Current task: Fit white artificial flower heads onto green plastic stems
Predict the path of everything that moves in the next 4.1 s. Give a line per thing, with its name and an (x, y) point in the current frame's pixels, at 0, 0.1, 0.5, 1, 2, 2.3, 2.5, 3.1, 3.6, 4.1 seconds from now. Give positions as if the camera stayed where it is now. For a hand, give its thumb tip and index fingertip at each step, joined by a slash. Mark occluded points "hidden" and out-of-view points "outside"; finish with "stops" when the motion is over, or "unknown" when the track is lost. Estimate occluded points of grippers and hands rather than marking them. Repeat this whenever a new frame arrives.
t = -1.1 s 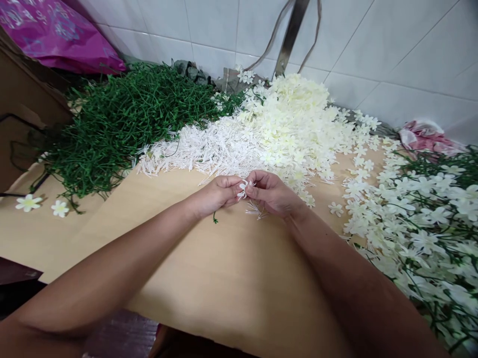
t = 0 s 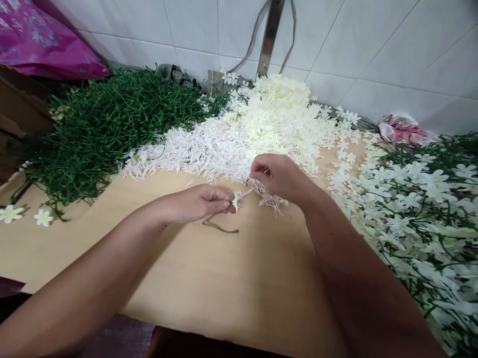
green plastic stem: (211, 224) (210, 226) (210, 235) (210, 235) (210, 235) (210, 235) (210, 235) (210, 235) (237, 236) (200, 153)
small white flower head: (237, 200) (235, 200) (227, 201) (227, 201) (227, 201) (227, 201) (227, 201) (227, 201) (227, 198) hidden
small white flower head: hidden hidden hidden hidden (243, 172) (242, 172) (242, 164) (246, 158) (257, 164) (235, 178)
right hand: (254, 175)/(257, 180) (257, 163)/(262, 168) (264, 152)/(269, 153) (263, 155)/(264, 157) (247, 164)/(248, 169) (246, 166)/(248, 169) (246, 164)/(249, 166) (241, 161)/(249, 155) (251, 160)/(257, 159) (230, 182)/(238, 176)

